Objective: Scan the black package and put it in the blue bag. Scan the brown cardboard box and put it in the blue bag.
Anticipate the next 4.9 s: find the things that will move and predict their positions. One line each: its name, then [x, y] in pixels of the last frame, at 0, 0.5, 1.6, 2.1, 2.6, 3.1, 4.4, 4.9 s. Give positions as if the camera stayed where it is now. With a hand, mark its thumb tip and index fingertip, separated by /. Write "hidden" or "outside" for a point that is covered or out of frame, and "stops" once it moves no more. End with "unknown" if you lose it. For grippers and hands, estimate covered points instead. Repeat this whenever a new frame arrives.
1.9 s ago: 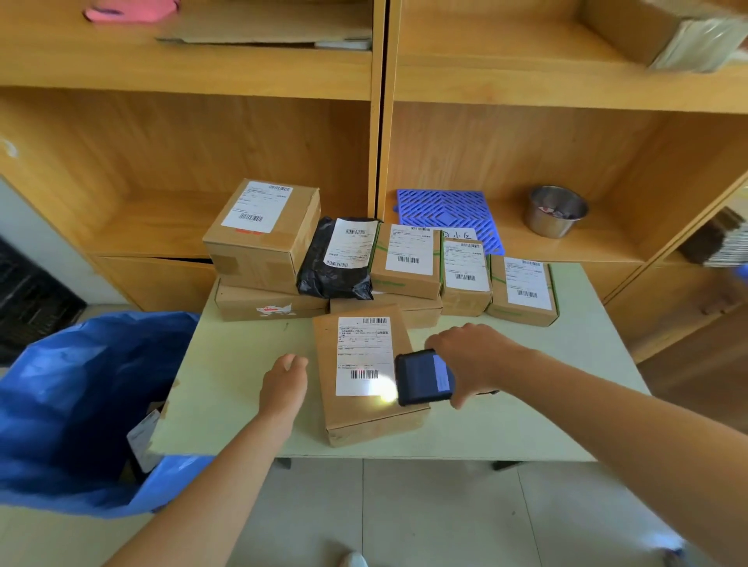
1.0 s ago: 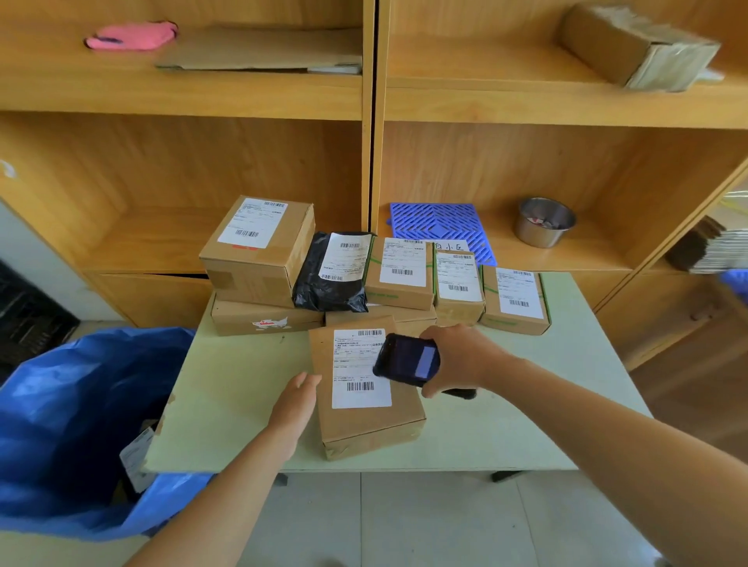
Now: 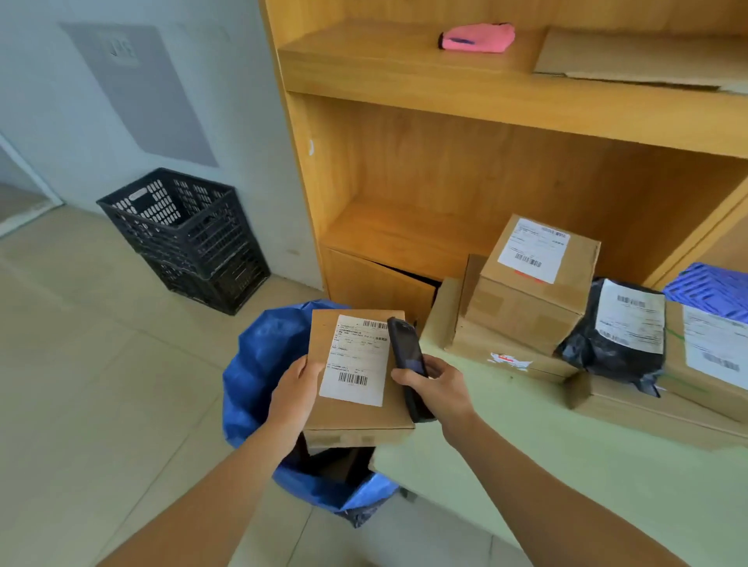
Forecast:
black handheld barcode scanner: [410, 368] [346, 348] outside outside outside outside outside outside
rectangular brown cardboard box: [356, 376] [341, 392] stops
left hand: [321, 354]/[333, 363] [260, 331]/[256, 317] outside outside outside outside outside outside
right hand: [389, 373]/[409, 359] [326, 359]/[352, 340] outside outside outside outside outside outside

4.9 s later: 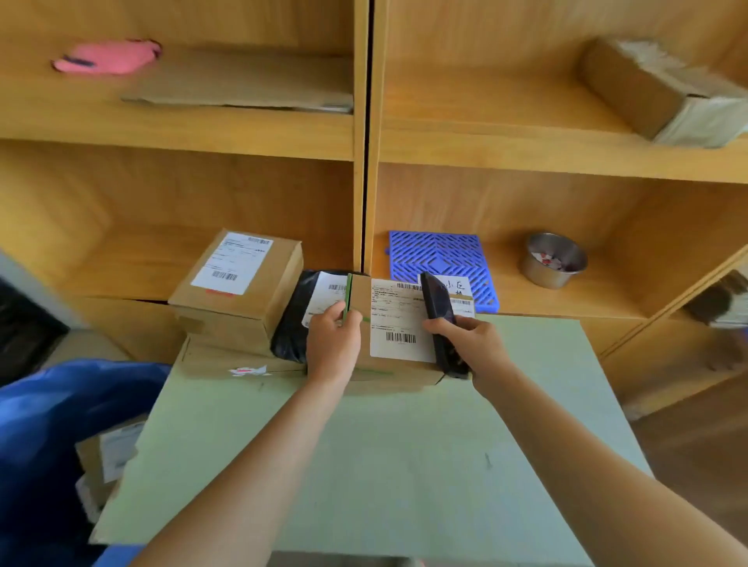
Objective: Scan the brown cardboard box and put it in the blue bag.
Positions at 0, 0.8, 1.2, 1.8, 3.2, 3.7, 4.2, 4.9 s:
black handheld barcode scanner: [442, 321] [133, 363] [44, 419] [59, 383] [282, 272] [284, 260] [258, 256] [64, 307]
small cardboard box with green trim: [395, 327] [161, 376] [103, 428] [119, 472] stops
tall cardboard box with red mark: [237, 286] [237, 286] [237, 286] [237, 286] [237, 286] [248, 291] [235, 286] [69, 360]
left hand: [356, 314]/[364, 318] outside outside outside [170, 248]/[185, 264] [188, 246]/[193, 263] [160, 251]/[178, 262] outside
right hand: [426, 326]/[432, 326] [102, 377]/[134, 367] [7, 432]/[42, 423] [25, 401]/[72, 370] [283, 296]/[299, 260] [264, 265]/[294, 264] [236, 255]/[260, 263] [37, 314]/[68, 313]

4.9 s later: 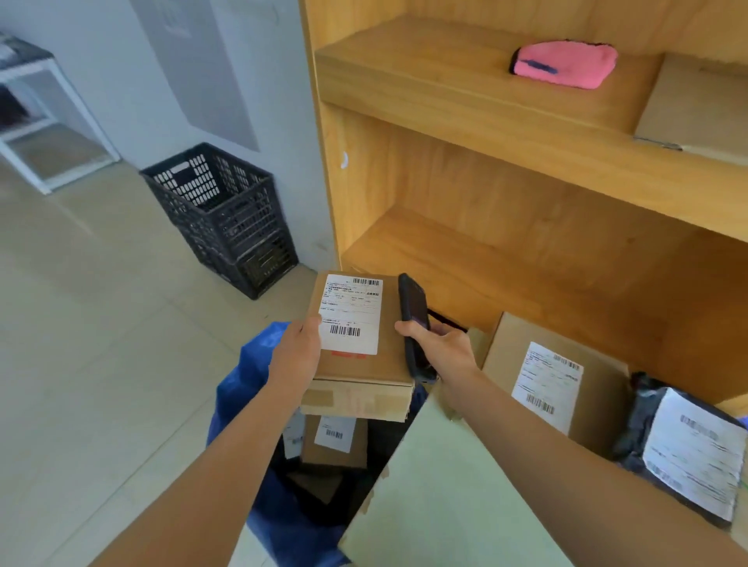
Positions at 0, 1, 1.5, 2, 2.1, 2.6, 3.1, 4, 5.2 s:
black handheld barcode scanner: [415, 325] [476, 356] [624, 423] [648, 445] [634, 421] [609, 379] [617, 383] [568, 356] [363, 382]
tall cardboard box with red mark: [356, 343] [330, 409] [330, 409] [330, 409] [330, 409] [330, 409] [330, 409] [330, 409] hidden
flat square cardboard box: [553, 386] [553, 386] [553, 386] [553, 386] [553, 386] [551, 389] [550, 390] [492, 371] [307, 425]
left hand: [315, 318]/[323, 327] [384, 308]/[371, 308] [526, 318]/[520, 316] [540, 324]/[531, 323] [535, 325]/[526, 324] [510, 326]/[515, 345] [509, 337]/[505, 349] [432, 329]/[445, 346] [263, 388]/[260, 380]
right hand: [397, 326]/[410, 328] [463, 378]/[482, 347] [626, 467]/[653, 423] [661, 482]/[680, 441] [638, 461]/[667, 429] [585, 377]/[611, 381] [593, 381]/[619, 390] [545, 347]/[563, 368] [346, 385]/[365, 383]

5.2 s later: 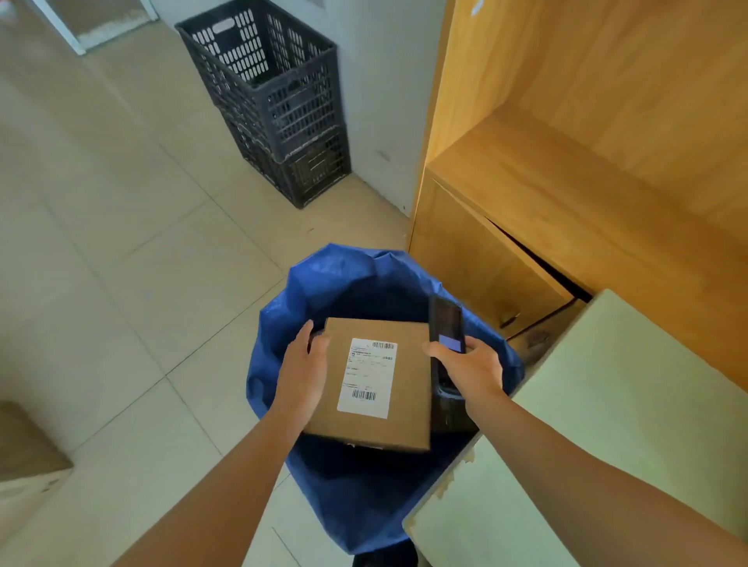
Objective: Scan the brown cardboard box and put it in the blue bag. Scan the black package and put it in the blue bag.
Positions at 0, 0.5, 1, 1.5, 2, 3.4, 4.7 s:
black handheld barcode scanner: [448, 343] [497, 322] outside outside outside outside outside
flat square cardboard box: [372, 383] [446, 387] stops
black plastic package: outside outside outside outside outside outside [630, 388]
left hand: [323, 333]/[318, 319] [409, 295]/[394, 278] outside/[728, 304] outside outside outside [649, 352]/[639, 377]
right hand: [425, 343]/[447, 342] [477, 337]/[513, 305] outside outside outside outside [736, 379]/[738, 380]

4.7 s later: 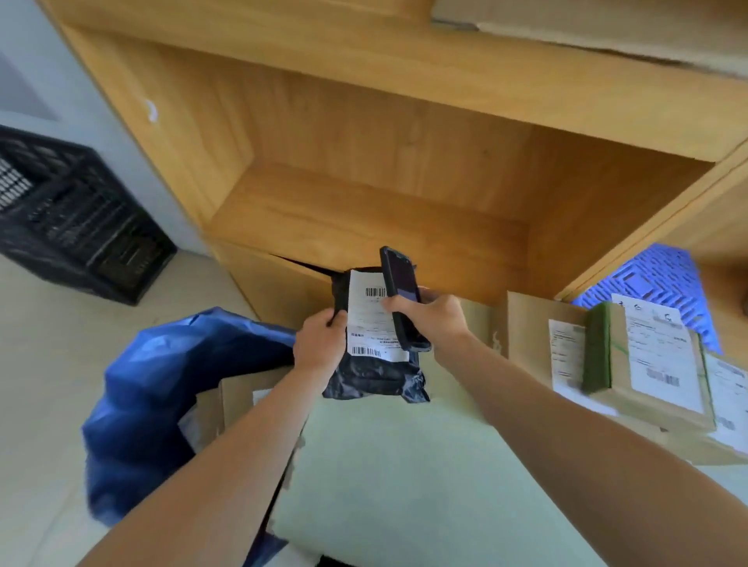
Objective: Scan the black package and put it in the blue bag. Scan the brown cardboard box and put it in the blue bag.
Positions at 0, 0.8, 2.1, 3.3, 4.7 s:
black handheld barcode scanner: [403, 297] [261, 365] [647, 355] outside [546, 347]
black plastic package: [374, 334] [235, 416] hidden hidden [295, 407]
medium cardboard box with green trim: [649, 365] [649, 365] [649, 365] [637, 362] [471, 327]
left hand: [342, 310]/[350, 328] [186, 380]/[179, 376] [568, 302]/[547, 289] [655, 347]/[611, 330] [441, 313]/[449, 333]
right hand: [382, 304]/[399, 302] [239, 375]/[266, 366] [637, 381]/[668, 349] outside [530, 343]/[538, 340]

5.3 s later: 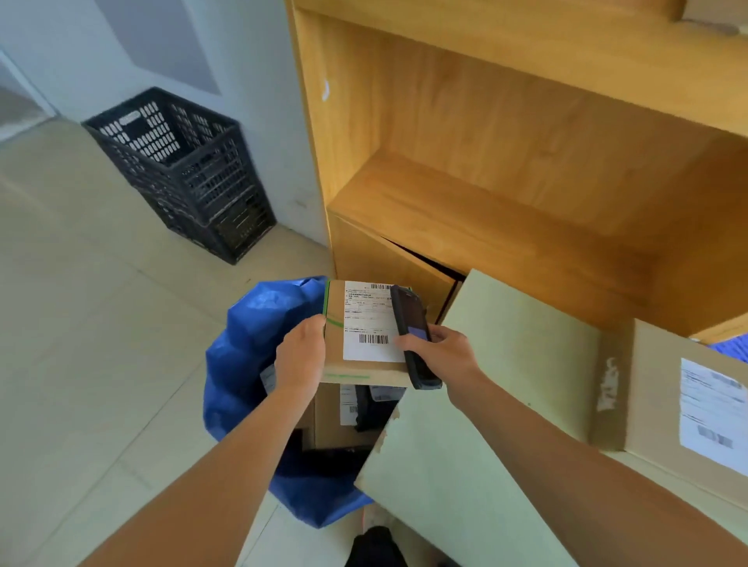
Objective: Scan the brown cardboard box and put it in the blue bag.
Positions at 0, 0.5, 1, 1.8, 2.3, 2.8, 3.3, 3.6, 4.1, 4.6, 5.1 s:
black handheld barcode scanner: [415, 334] [400, 343] [527, 332] outside outside outside outside outside outside outside outside
medium cardboard box with green trim: [367, 332] [355, 374] stops
flat square cardboard box: [684, 409] [684, 409] [684, 409] [684, 409] [684, 409] [684, 409] [684, 409] [684, 409] [684, 409] [684, 409] [695, 421]
left hand: [318, 319]/[331, 334] [293, 318]/[288, 310] [434, 285]/[422, 268] [697, 357]/[669, 335] [692, 369]/[654, 349] [732, 398]/[681, 375] [703, 389]/[672, 367] [705, 392]/[663, 369] [699, 394]/[659, 369] [685, 384]/[645, 362] [657, 387]/[615, 371]
right hand: [395, 337]/[408, 332] [382, 345]/[401, 336] [507, 339]/[529, 322] outside outside outside outside outside outside outside outside

